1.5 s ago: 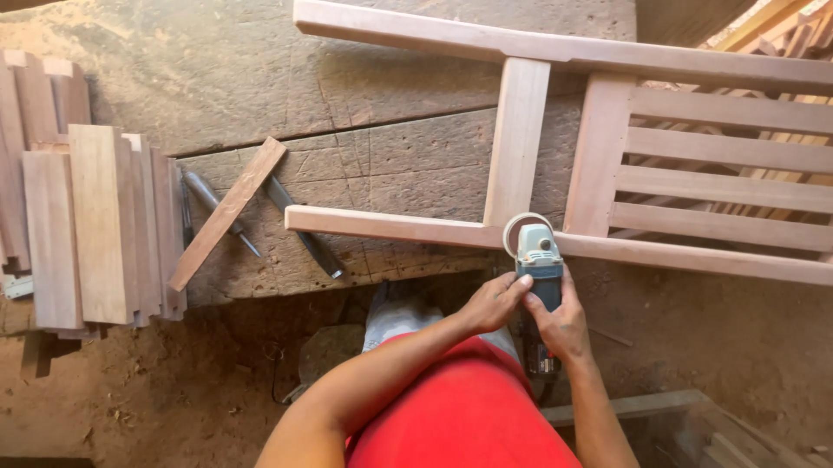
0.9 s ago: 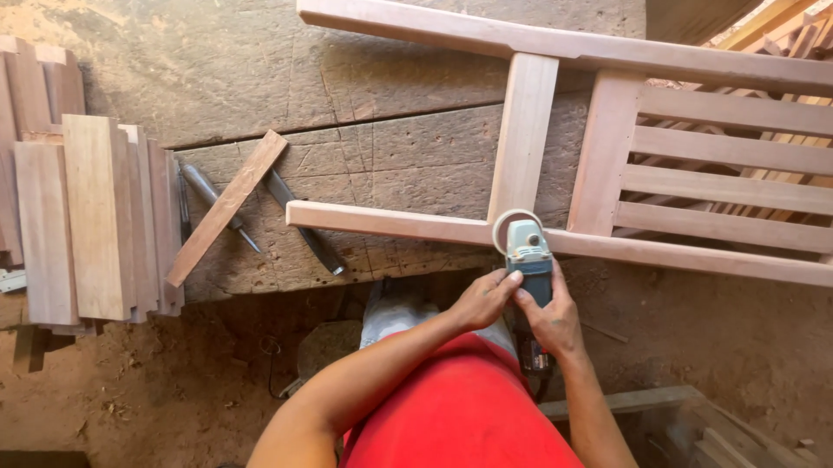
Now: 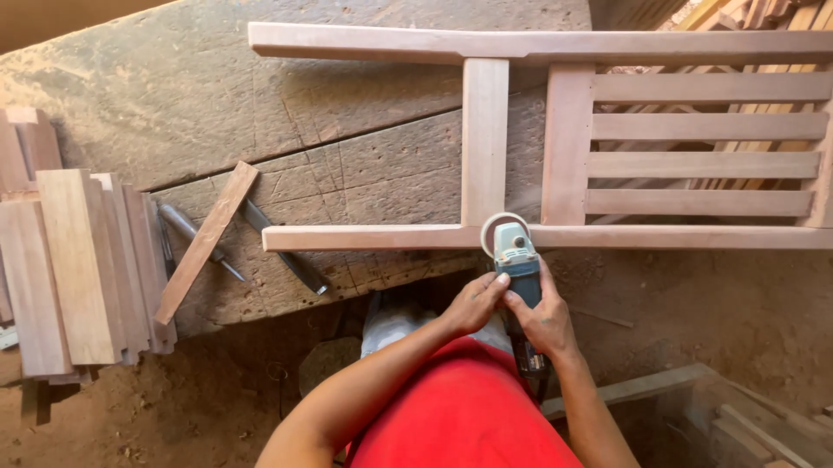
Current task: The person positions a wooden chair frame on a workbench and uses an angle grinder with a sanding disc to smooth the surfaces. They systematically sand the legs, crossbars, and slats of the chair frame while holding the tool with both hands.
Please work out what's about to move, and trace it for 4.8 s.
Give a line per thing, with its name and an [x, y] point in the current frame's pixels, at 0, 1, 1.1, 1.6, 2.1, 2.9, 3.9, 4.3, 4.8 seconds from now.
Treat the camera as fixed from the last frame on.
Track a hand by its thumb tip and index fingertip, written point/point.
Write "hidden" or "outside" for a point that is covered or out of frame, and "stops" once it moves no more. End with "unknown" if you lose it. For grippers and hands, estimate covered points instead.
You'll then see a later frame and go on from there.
blue angle grinder with sanding disc: [521, 282] [541, 276] [532, 276] [547, 272] [639, 303] [564, 302] [483, 283] [435, 278] [434, 278]
left hand: [506, 276]/[511, 292] [527, 270]/[530, 286] [517, 272]/[522, 285] [533, 267]/[535, 280] [495, 262]/[482, 218] [471, 260]/[454, 217] [479, 279]/[477, 287] [430, 279]/[438, 284] [430, 286]/[434, 285]
right hand: [498, 288]/[530, 247] [520, 283]/[550, 244] [514, 283]/[543, 243] [528, 283]/[558, 243] [632, 311]/[646, 293] [549, 315]/[569, 278] [464, 298]/[492, 250] [422, 304]/[441, 248] [418, 313]/[437, 246]

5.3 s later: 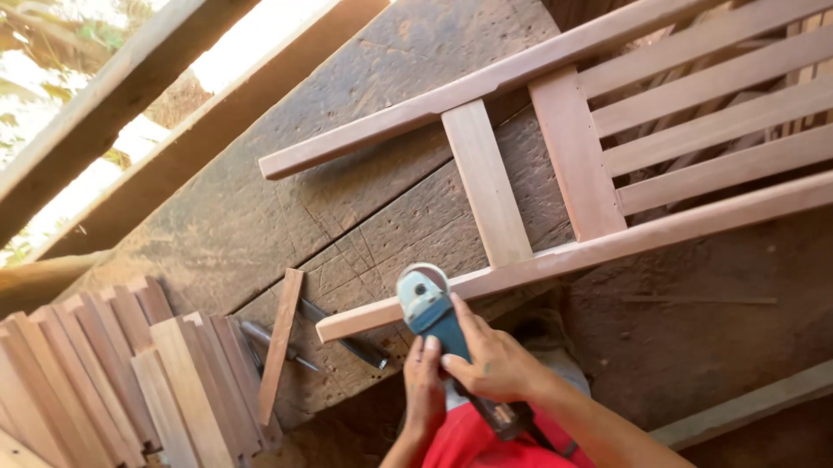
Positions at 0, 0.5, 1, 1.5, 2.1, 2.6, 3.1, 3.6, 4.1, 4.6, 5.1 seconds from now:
blue angle grinder with sanding disc: [445, 338] [399, 326] [414, 331] [423, 327] [444, 320] [461, 316] [464, 316] [449, 320] [426, 281] [664, 284] [615, 311]
left hand: [431, 342]/[448, 337] [375, 321]/[396, 312] [390, 322]/[409, 321] [399, 316]/[416, 319] [421, 306]/[437, 313] [437, 302]/[454, 304] [441, 302]/[458, 303] [426, 307]/[446, 313] [380, 316]/[413, 263] [522, 283]/[493, 247] [579, 332]/[571, 326]
right hand: [451, 361]/[460, 297] [401, 347]/[421, 282] [412, 343]/[435, 296] [423, 336]/[439, 289] [444, 327]/[458, 283] [463, 324]/[473, 276] [466, 323]/[482, 279] [450, 328]/[463, 282] [413, 339]/[419, 235] [644, 306]/[658, 268] [604, 338]/[625, 286]

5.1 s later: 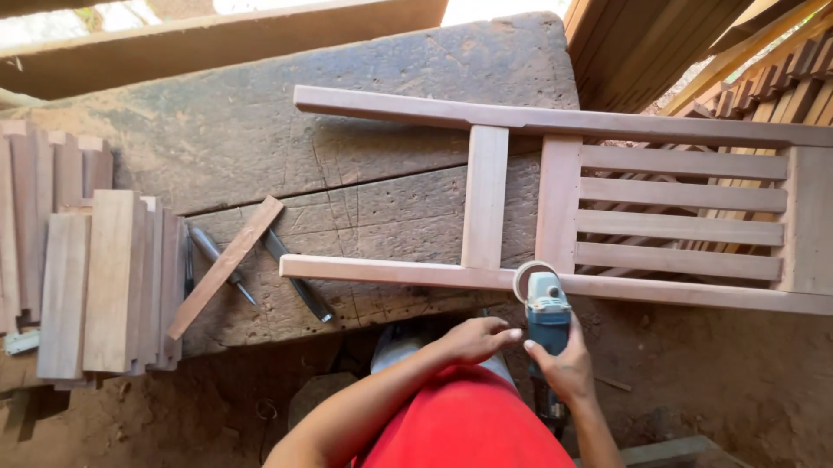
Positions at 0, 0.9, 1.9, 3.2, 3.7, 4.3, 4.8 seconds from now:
blue angle grinder with sanding disc: [548, 328] [521, 319] [536, 323] [549, 314] [490, 306] [549, 306] [586, 313]
left hand: [514, 335]/[507, 334] [520, 318]/[516, 332] [536, 320]/[532, 337] [536, 311]/[540, 324] [480, 308]/[484, 319] [540, 301]/[540, 312] [585, 305]/[575, 317]
right hand: [532, 346]/[562, 310] [503, 325]/[531, 296] [520, 330]/[549, 299] [535, 330]/[559, 293] [479, 322]/[503, 281] [534, 316]/[563, 281] [564, 321]/[598, 293]

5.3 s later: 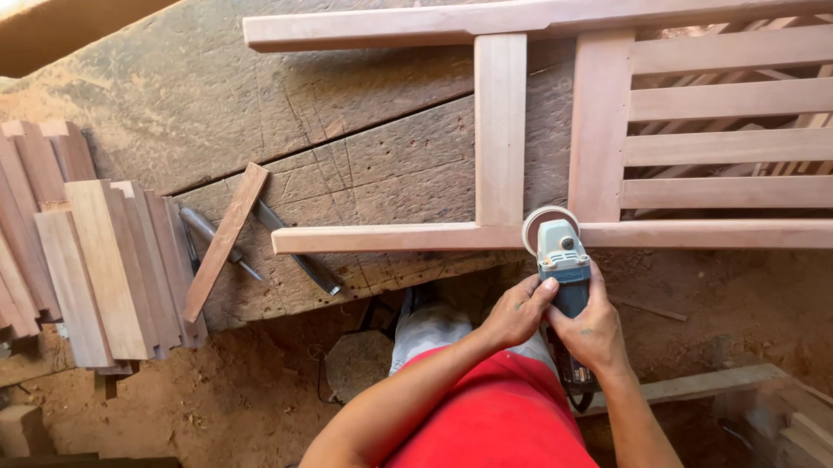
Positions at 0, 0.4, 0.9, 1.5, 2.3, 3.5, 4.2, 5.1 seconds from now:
blue angle grinder with sanding disc: [566, 286] [548, 284] [507, 276] [689, 324] [598, 308] [525, 281] [627, 296] [498, 285]
left hand: [555, 281]/[557, 286] [536, 280]/[543, 288] [496, 280]/[505, 274] [515, 254]/[512, 216] [425, 248]/[417, 222] [522, 273]/[516, 291] [636, 284]/[609, 294] [487, 285]/[489, 287]
right hand: [541, 297]/[582, 252] [525, 299]/[562, 251] [492, 301]/[522, 247] [667, 330]/[701, 307] [579, 328]/[612, 276] [498, 302]/[539, 254] [595, 303]/[641, 271] [484, 317]/[515, 260]

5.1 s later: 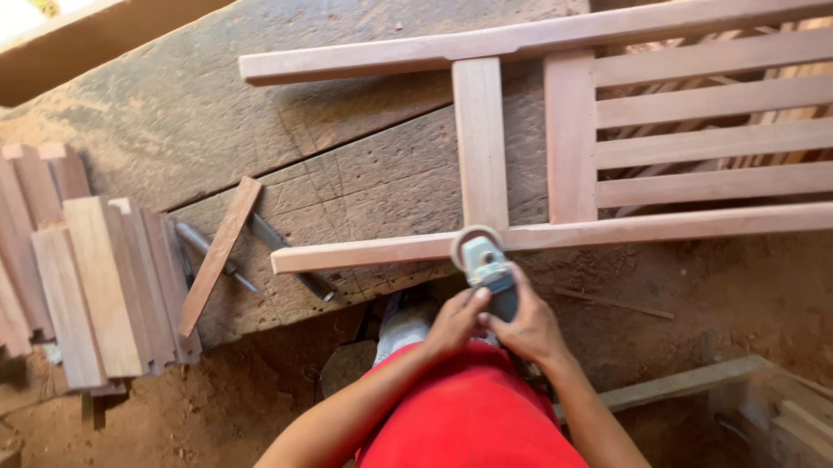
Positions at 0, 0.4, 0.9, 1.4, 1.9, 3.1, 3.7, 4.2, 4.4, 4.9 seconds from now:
blue angle grinder with sanding disc: [495, 290] [474, 290] [609, 288] [565, 288] [484, 285] [684, 316] [707, 292] [663, 230] [608, 174] [596, 151]
slatted wooden chair frame: [571, 137] [571, 137] [571, 137] [571, 137] [571, 137] [571, 137] [575, 131] [581, 151] [569, 148] [578, 136]
left hand: [484, 290]/[487, 293] [461, 295]/[471, 307] [607, 294]/[599, 291] [557, 295]/[555, 300] [471, 293]/[484, 292] [655, 330]/[649, 296] [433, 244]/[427, 219] [478, 249]/[462, 222] [529, 192]/[526, 208] [403, 82]/[404, 52]
right hand: [481, 319]/[509, 264] [467, 325]/[490, 263] [579, 314]/[628, 267] [542, 314]/[581, 264] [472, 313]/[497, 260] [679, 328]/[691, 308] [686, 316]/[706, 287] [647, 236]/[661, 220] [591, 181]/[604, 172] [578, 159]/[588, 153]

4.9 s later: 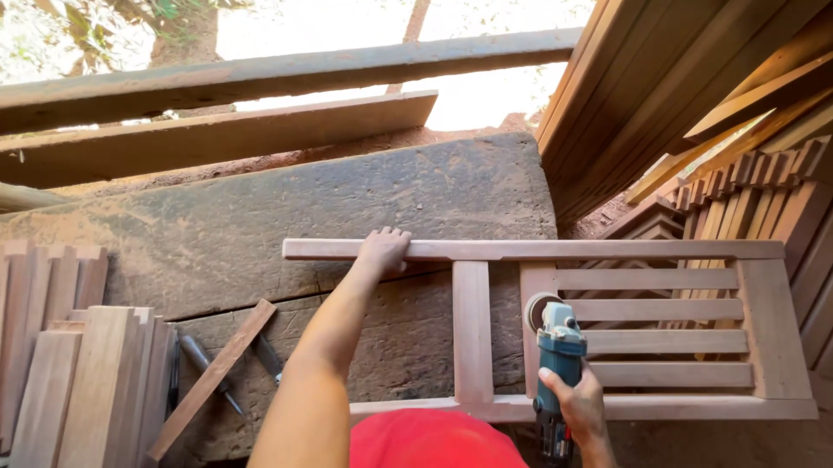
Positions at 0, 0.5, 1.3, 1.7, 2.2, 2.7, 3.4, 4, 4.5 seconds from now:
blue angle grinder with sanding disc: [558, 364] [563, 347] [528, 295] [502, 291] [470, 290] [550, 287] [625, 286] [594, 281] [477, 275]
left hand: [399, 264]/[401, 241] [404, 259]/[409, 242] [529, 274]/[527, 292] [494, 281]/[500, 295] [463, 276]/[468, 285] [546, 271]/[547, 286] [375, 280]/[335, 268] [387, 287]/[351, 277] [387, 287]/[350, 278]
right hand: [545, 372]/[552, 361] [551, 351]/[562, 339] [516, 293]/[530, 274] [487, 289]/[508, 260] [457, 289]/[476, 257] [536, 285]/[556, 261] [607, 268]/[624, 267] [570, 264]/[589, 259] [449, 264]/[467, 252]

